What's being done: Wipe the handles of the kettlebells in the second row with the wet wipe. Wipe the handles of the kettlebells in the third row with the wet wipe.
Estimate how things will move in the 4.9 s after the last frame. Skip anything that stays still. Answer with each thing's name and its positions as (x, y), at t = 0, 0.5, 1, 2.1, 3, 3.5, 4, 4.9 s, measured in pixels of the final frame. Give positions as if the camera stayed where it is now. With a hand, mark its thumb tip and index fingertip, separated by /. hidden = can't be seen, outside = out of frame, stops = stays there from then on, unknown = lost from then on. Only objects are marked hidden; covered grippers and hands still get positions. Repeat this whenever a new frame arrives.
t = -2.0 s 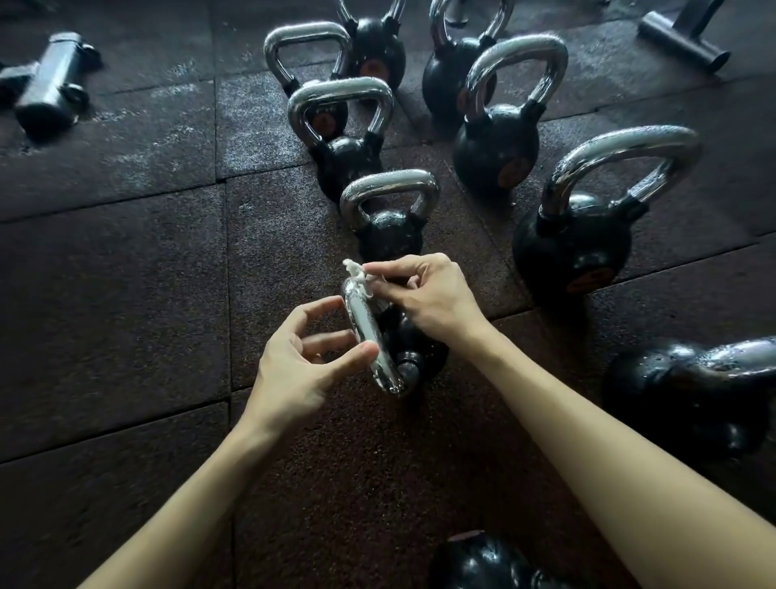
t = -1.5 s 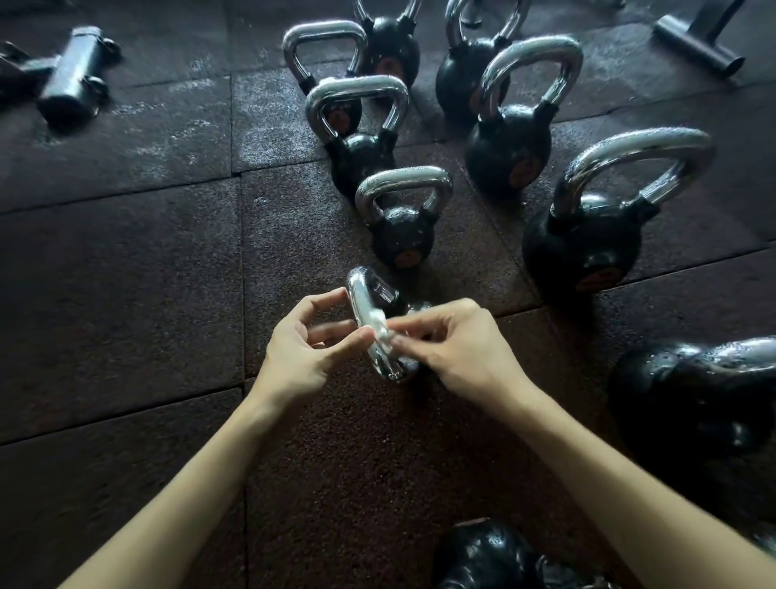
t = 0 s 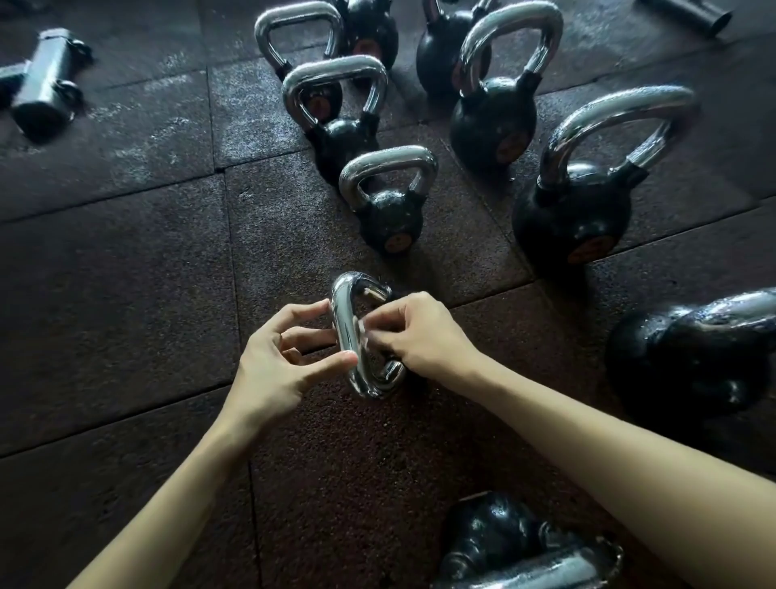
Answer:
white wet wipe: (364, 333) (364, 291) (420, 265) (478, 263) (428, 141) (376, 133) (371, 147) (405, 142)
small black kettlebell with chrome handle: (376, 334) (381, 327) (411, 320) (438, 319) (441, 328) stops
small black kettlebell with chrome handle: (389, 202) (389, 202) (389, 202) (389, 202) (389, 202) (383, 193) (376, 189) (363, 173)
left hand: (352, 364)/(336, 314) (359, 344)/(342, 298) (393, 334)/(382, 283) (414, 303)/(408, 286) (358, 166)/(346, 159) (360, 152)/(355, 153) (359, 154)/(351, 158) (346, 158)/(349, 145)
right hand: (362, 334)/(356, 328) (365, 291)/(365, 285) (430, 268)/(431, 261) (496, 285)/(479, 258) (442, 150)/(431, 134) (391, 139)/(380, 123) (386, 153)/(380, 143) (415, 149)/(412, 141)

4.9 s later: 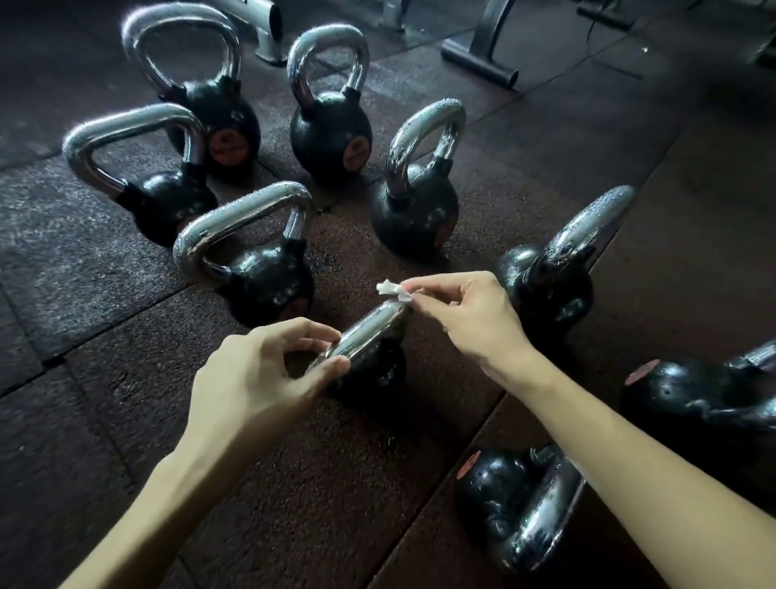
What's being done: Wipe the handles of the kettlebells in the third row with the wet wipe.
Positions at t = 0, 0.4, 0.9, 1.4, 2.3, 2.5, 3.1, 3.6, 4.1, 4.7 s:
white wet wipe: (394, 291) (409, 307) (410, 279) (376, 308) (332, 364) (330, 360) (321, 308) (320, 290) (376, 321) (389, 359)
small black kettlebell with chrome handle: (367, 355) (365, 350) (374, 358) (374, 358) (377, 353) (376, 353) (359, 343) (361, 342) (370, 334) (361, 338)
left hand: (351, 354)/(339, 328) (348, 342)/(336, 321) (394, 327)/(385, 282) (372, 326)/(371, 305) (336, 383)/(332, 362) (333, 383)/(316, 364) (332, 313)/(317, 306) (328, 302)/(313, 292) (387, 338)/(373, 325) (388, 369)/(377, 357)
right hand: (410, 298)/(404, 289) (405, 316)/(405, 303) (418, 295)/(409, 293) (399, 318)/(380, 299) (413, 308)/(386, 285) (410, 309)/(382, 286) (361, 323)/(382, 321) (392, 321)/(376, 298) (400, 328)/(382, 307) (391, 329)/(375, 301)

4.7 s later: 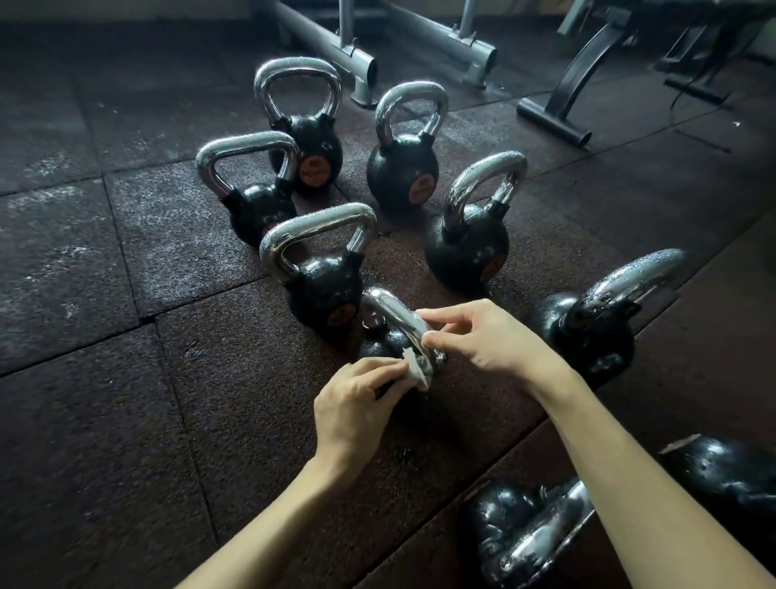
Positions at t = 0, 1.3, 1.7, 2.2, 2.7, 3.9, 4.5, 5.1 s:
white wet wipe: (417, 368) (459, 293) (389, 303) (338, 326) (309, 327) (349, 395) (330, 374) (333, 351)
small black kettlebell with chrome handle: (396, 340) (398, 344) (376, 356) (353, 372) (354, 375) (346, 374) (343, 384) (346, 384)
left hand: (415, 377)/(407, 364) (424, 321)/(360, 295) (371, 364)/(336, 321) (333, 385)/(302, 339) (328, 383)/(296, 337) (319, 392)/(298, 338) (320, 408)/(298, 349) (326, 406)/(301, 348)
right hand: (424, 340)/(414, 314) (463, 297)/(463, 288) (401, 308)/(397, 308) (336, 333)/(338, 322) (315, 337)/(314, 332) (358, 392)/(342, 392) (329, 385)/(333, 385) (338, 355)/(333, 350)

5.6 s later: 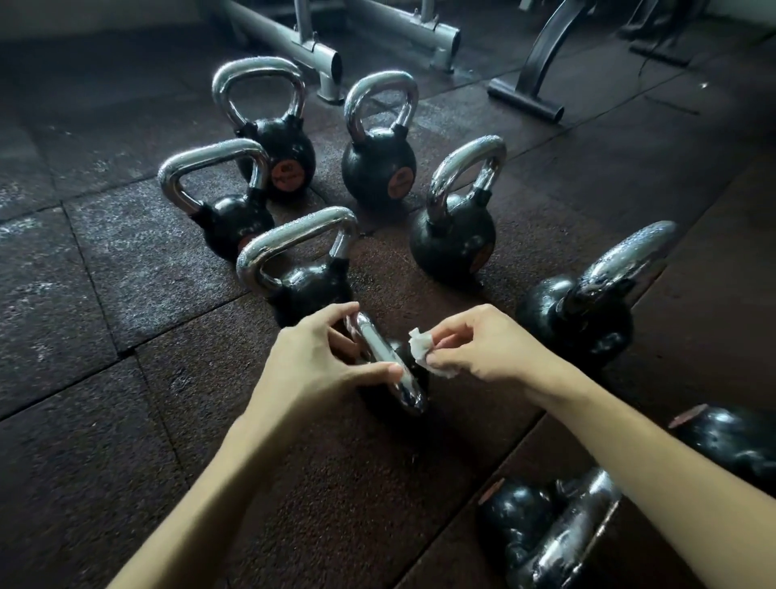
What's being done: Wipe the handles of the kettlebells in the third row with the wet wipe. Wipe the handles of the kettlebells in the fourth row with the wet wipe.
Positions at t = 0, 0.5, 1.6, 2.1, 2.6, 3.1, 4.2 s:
white wet wipe: (424, 349) (445, 347) (437, 304) (369, 251) (308, 204) (328, 208) (371, 204)
small black kettlebell with chrome handle: (388, 369) (401, 357) (391, 366) stops
medium black kettlebell with chrome handle: (303, 270) (303, 270) (303, 270) (295, 262) (288, 256) (296, 262) (306, 265)
left hand: (407, 371)/(368, 298) (388, 317)/(380, 296) (352, 352)/(341, 351) unknown
right hand: (430, 364)/(420, 353) (418, 379)/(425, 334) (443, 308)/(423, 302) unknown

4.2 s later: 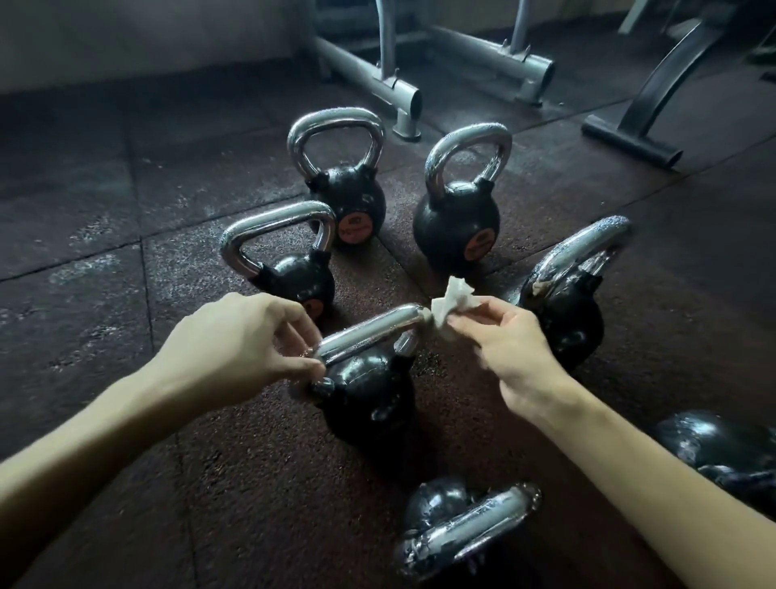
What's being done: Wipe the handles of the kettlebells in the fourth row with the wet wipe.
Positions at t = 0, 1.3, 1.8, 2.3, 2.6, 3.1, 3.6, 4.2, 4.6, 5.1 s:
white wet wipe: (452, 301) (345, 333) (321, 363) (301, 390) (302, 338) (308, 324) (304, 299) (321, 309) (384, 355) (389, 381)
medium black kettlebell with chrome handle: (365, 374) (356, 377) (356, 378) (356, 379) (348, 374) (350, 366) (352, 364) (355, 367) (350, 359) (349, 362)
left hand: (339, 367)/(325, 337) (347, 337)/(349, 320) unknown
right hand: (448, 320)/(448, 305) (406, 328)/(391, 295) unknown

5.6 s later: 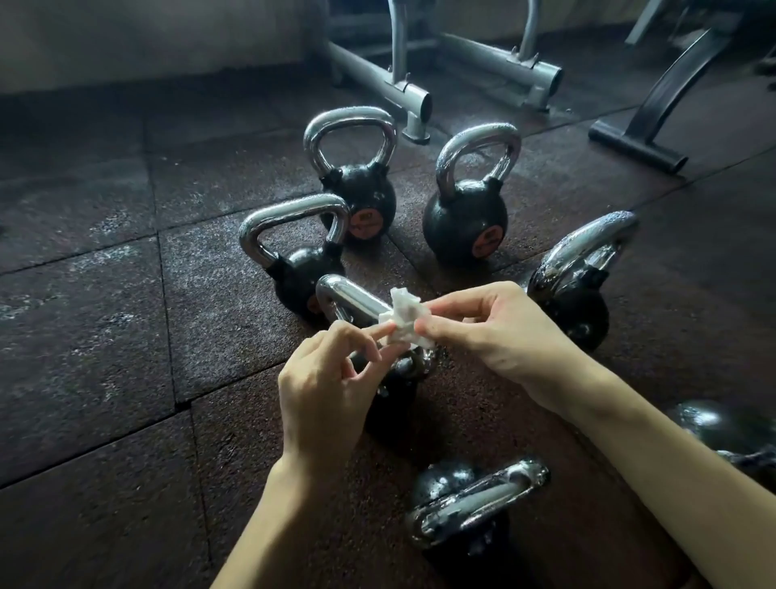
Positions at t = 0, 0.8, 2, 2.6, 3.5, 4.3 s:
white wet wipe: (406, 318) (432, 290) (304, 321) (285, 313) (273, 351) (316, 407)
medium black kettlebell with chrome handle: (378, 344) (360, 350) (319, 372) (318, 372) (314, 374) (304, 380)
left hand: (399, 343)/(368, 363) (393, 324)/(324, 285) (293, 380)/(258, 322) (287, 386)/(257, 323) (288, 376)/(253, 325) (270, 404)/(246, 339)
right hand: (420, 326)/(408, 317) (443, 283)/(441, 288) (308, 317)/(308, 317) (289, 315)/(287, 307) (295, 360)/(288, 350) (314, 406)/(310, 401)

